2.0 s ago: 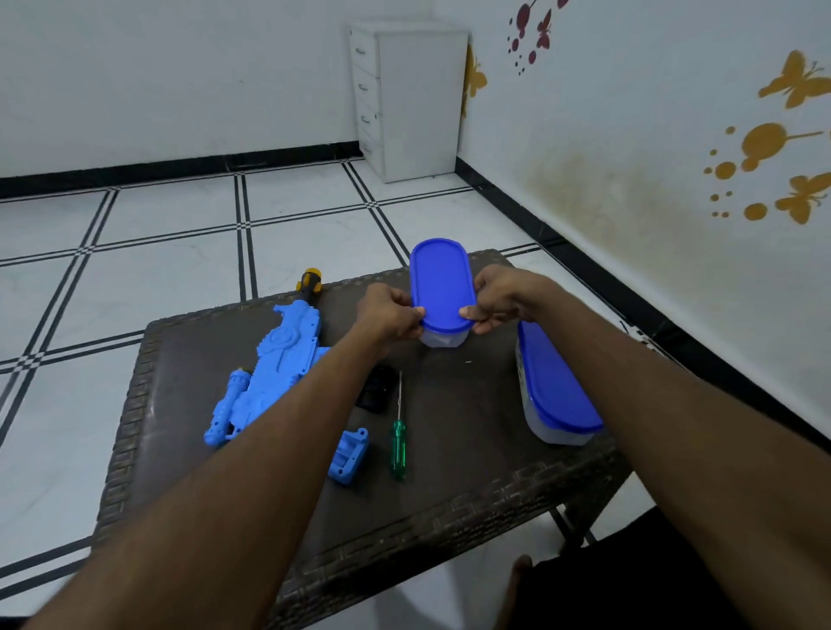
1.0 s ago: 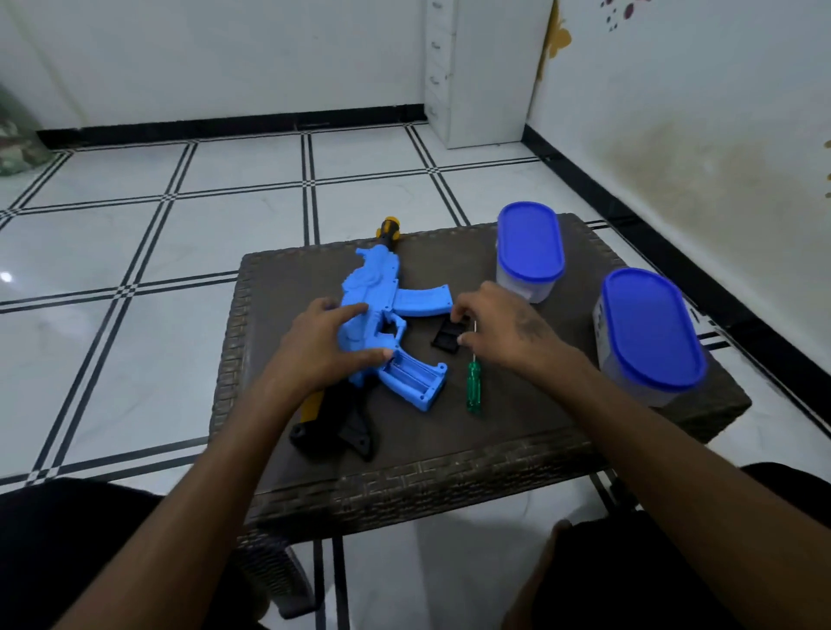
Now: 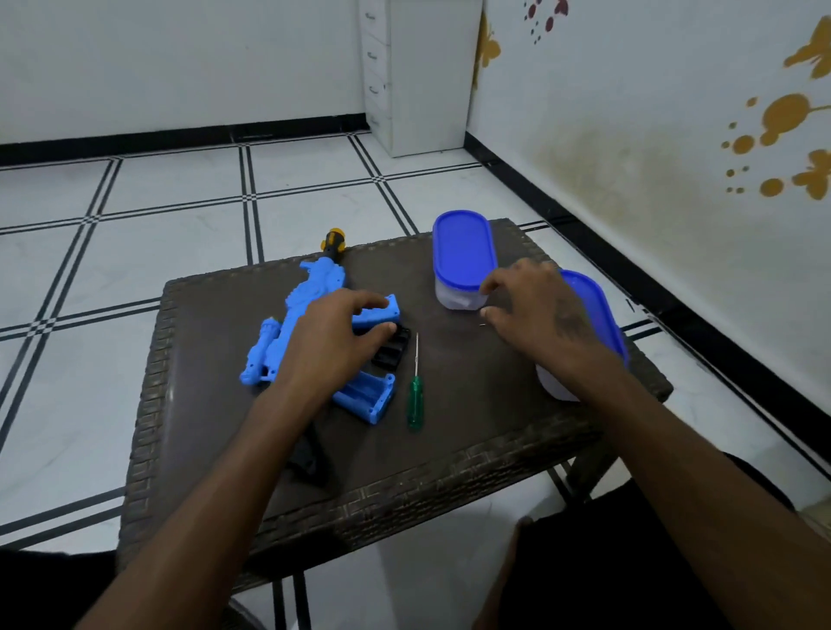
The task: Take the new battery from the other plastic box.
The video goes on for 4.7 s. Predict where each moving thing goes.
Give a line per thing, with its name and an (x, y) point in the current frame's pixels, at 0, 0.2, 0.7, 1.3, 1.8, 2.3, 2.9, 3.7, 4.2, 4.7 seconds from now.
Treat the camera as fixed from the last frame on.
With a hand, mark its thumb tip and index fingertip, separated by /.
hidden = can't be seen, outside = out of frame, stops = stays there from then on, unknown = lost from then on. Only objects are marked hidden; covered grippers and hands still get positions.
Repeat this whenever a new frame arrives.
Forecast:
clear plastic box with new batteries: (571, 357) (574, 357) (576, 352) (572, 339) (568, 341) (556, 340) (562, 334) (579, 329) (565, 336) (586, 325)
blue oval lid: (591, 318) (580, 330) (583, 328) (586, 322) (581, 317) (566, 313) (571, 307) (580, 284) (538, 296) (564, 348)
left hand: (392, 323)/(385, 300) (476, 330)/(471, 314) (532, 355)/(547, 329) (485, 332)/(489, 325) (552, 328)/(535, 319) (615, 363)/(522, 289) (602, 362)/(525, 284) (603, 323)/(543, 267) (502, 286)/(501, 312) (536, 333)/(550, 350)
right hand: (483, 306)/(483, 285) (555, 287)/(557, 261) (561, 305)/(598, 292) (550, 304)/(521, 319) (596, 297)/(628, 289) (547, 294)/(581, 288) (575, 280)/(596, 291) (617, 261)/(602, 296) (602, 313)/(598, 315) (625, 305)/(609, 306)

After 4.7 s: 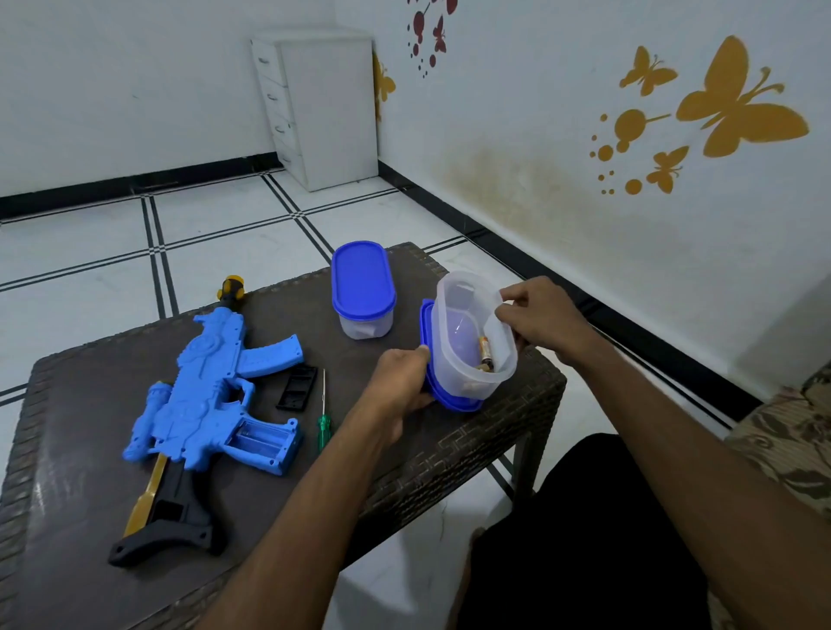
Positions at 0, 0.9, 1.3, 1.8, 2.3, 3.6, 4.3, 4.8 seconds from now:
clear plastic box with new batteries: (473, 336) (446, 347) (452, 345) (455, 344) (455, 344) (459, 344) (437, 335) (442, 334)
white and copper AA battery: (486, 352) (486, 352) hidden hidden hidden (476, 297) (457, 304) (442, 273)
left hand: (427, 352)/(443, 366) (414, 354)/(432, 368) (426, 350)/(440, 364) (427, 351)/(443, 365) (429, 354)/(438, 370) (440, 355)/(447, 378) (426, 345)/(432, 365) (402, 342)/(415, 363)
right hand: (504, 312)/(493, 315) (464, 311)/(449, 302) (448, 348)/(448, 318) (436, 340)/(436, 321) (448, 338)/(445, 319) (487, 295)/(471, 289) (465, 287)/(450, 279) (448, 274)/(434, 260)

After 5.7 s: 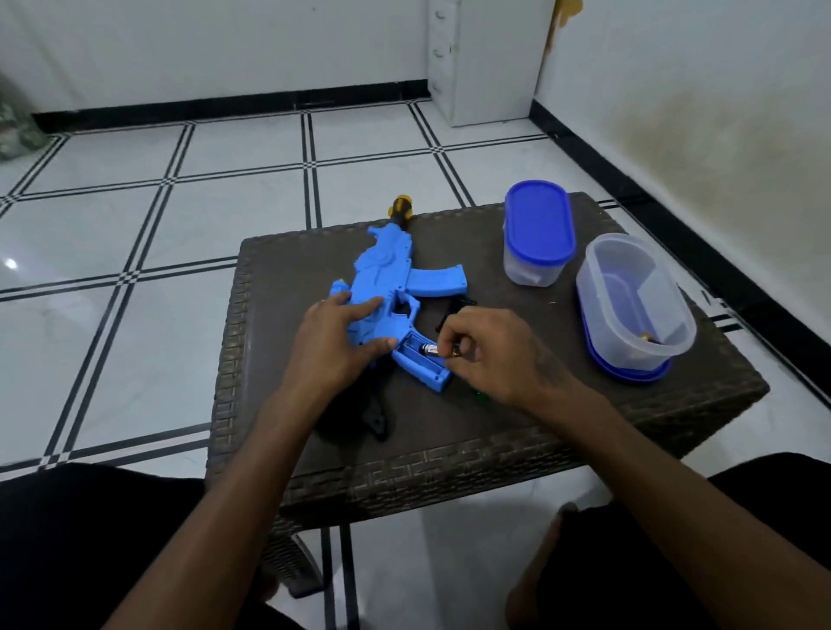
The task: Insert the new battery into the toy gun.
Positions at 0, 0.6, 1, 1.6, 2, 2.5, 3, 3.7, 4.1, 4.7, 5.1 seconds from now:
blue toy gun: (377, 312) (376, 311) (376, 309) (387, 307) (387, 307) (392, 304) (382, 309) stops
white and copper AA battery: hidden hidden hidden hidden (644, 306) (540, 274) (475, 318) (449, 355) (428, 335) (433, 330) (428, 349)
left hand: (395, 342)/(377, 296) (397, 341)/(380, 296) (398, 335)/(381, 294) (568, 316)/(564, 290) (593, 337)/(593, 307) (411, 327)/(396, 283) (435, 351)/(375, 277) (388, 340)/(366, 289) stops
right hand: (449, 361)/(446, 354) (424, 361)/(426, 322) (502, 316)/(498, 296) (637, 336)/(633, 337) (618, 310)/(640, 314) (519, 285)/(502, 273) (473, 316)/(462, 300) (451, 360)/(444, 351) (426, 342)/(431, 311) (431, 311)/(429, 305) (423, 350)/(428, 335)

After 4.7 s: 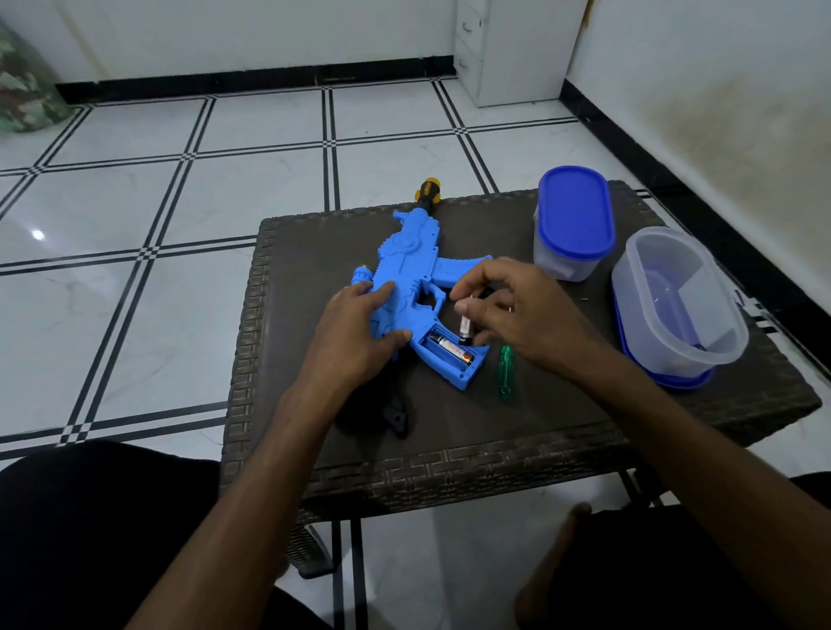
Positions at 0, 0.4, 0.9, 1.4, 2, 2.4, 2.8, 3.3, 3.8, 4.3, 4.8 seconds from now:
white and copper AA battery: (465, 326) (456, 345) (454, 343) (454, 334) (445, 322) (452, 350) (449, 357) (451, 351) (453, 344) stops
gold and black AA battery: (700, 347) (700, 347) (700, 347) (700, 347) (700, 347) (700, 347) (700, 347) (700, 347) (691, 322) (683, 298) (674, 273)
left hand: (409, 331)/(387, 274) (409, 332)/(386, 273) (409, 332)/(386, 275) (411, 336)/(389, 275) (411, 335)/(391, 277) (411, 334)/(391, 276) (411, 335)/(389, 277) (413, 337)/(391, 279) (418, 317)/(391, 269) (636, 328)/(649, 291) (598, 320)/(608, 293)
right hand: (459, 303)/(457, 296) (448, 344)/(454, 328) (454, 346)/(451, 322) (455, 330)/(451, 316) (441, 307)/(438, 296) (452, 358)/(439, 340) (457, 349)/(432, 345) (427, 341)/(429, 312) (541, 283)/(542, 280) (687, 347)/(661, 332) (675, 283)/(667, 269)

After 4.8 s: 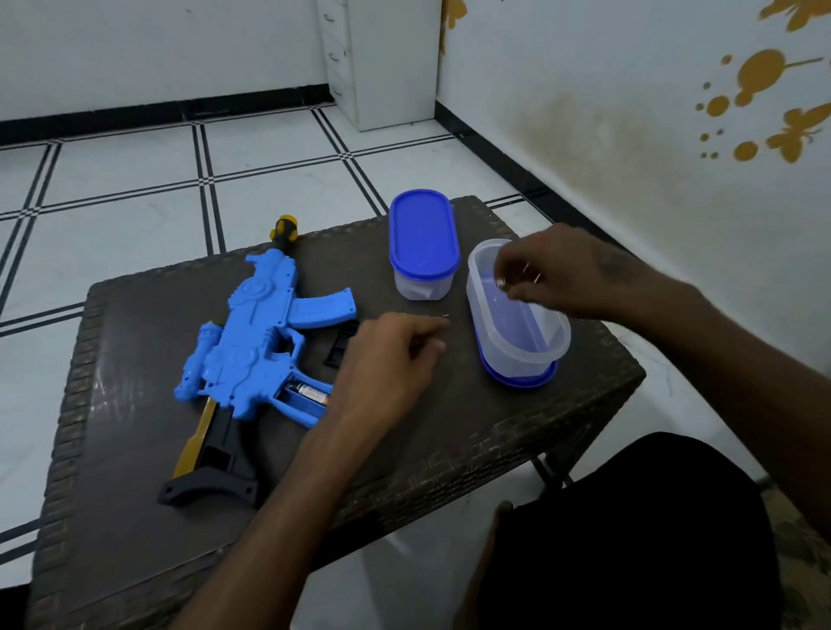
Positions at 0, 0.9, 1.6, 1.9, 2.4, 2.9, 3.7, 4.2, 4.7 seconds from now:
green-handled screwdriver: (299, 429) (299, 429) (299, 429) (299, 429) (299, 429) (329, 420) (371, 411) (355, 421) (355, 421)
black battery cover: (340, 347) (340, 347) (340, 347) (340, 347) (340, 347) (340, 347) (340, 347) (355, 353) (362, 344)
gold and black AA battery: (504, 282) (276, 396) (291, 404) stops
left hand: (440, 340)/(447, 311) (247, 386)/(228, 341) (245, 385)/(225, 343) (246, 384)/(225, 342) (253, 384)/(224, 344) (262, 409)/(218, 341) (272, 358)/(266, 328) (263, 400)/(258, 344) (264, 399)/(257, 344)
right hand: (505, 291)/(497, 279) (284, 406)/(276, 388) (301, 403)/(290, 403) (300, 404)/(300, 409) (358, 337)/(338, 342) (358, 406)/(354, 392) (365, 350)/(348, 327) (349, 372)/(347, 360) (368, 334)/(343, 332)

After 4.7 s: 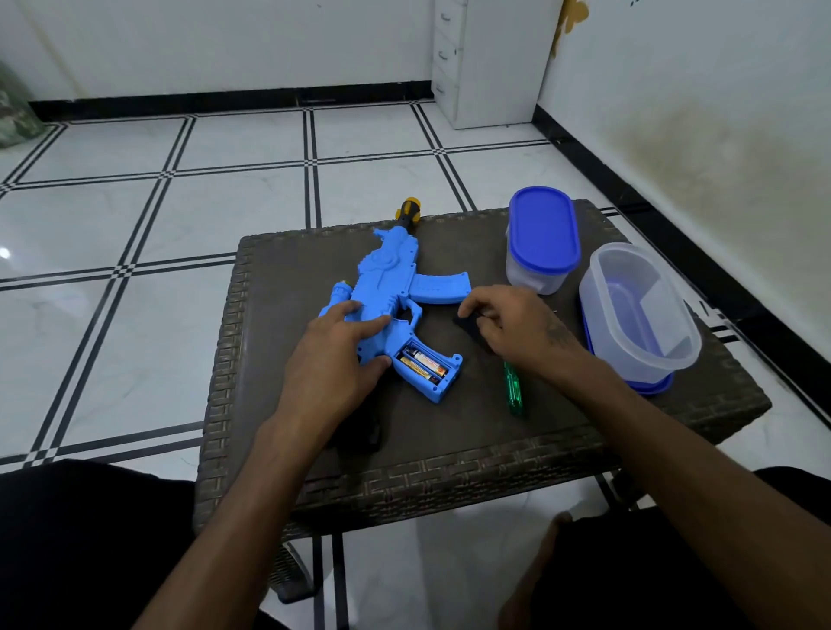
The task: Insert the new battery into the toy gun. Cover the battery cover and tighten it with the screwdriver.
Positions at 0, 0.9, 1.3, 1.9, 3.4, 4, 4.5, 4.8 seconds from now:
black battery cover: (473, 325) (473, 337) (438, 362) (447, 370) (460, 381) (457, 380) (444, 374) (434, 369)
left hand: (387, 357)/(385, 308) (396, 364)/(386, 305) (404, 373)/(400, 312) stops
right hand: (484, 316)/(460, 310) (458, 337)/(454, 313) (438, 375)/(433, 348) (451, 391)/(444, 366) (465, 404)/(460, 375) (461, 405)/(456, 377) (448, 395)/(443, 368) (438, 396)/(435, 362)

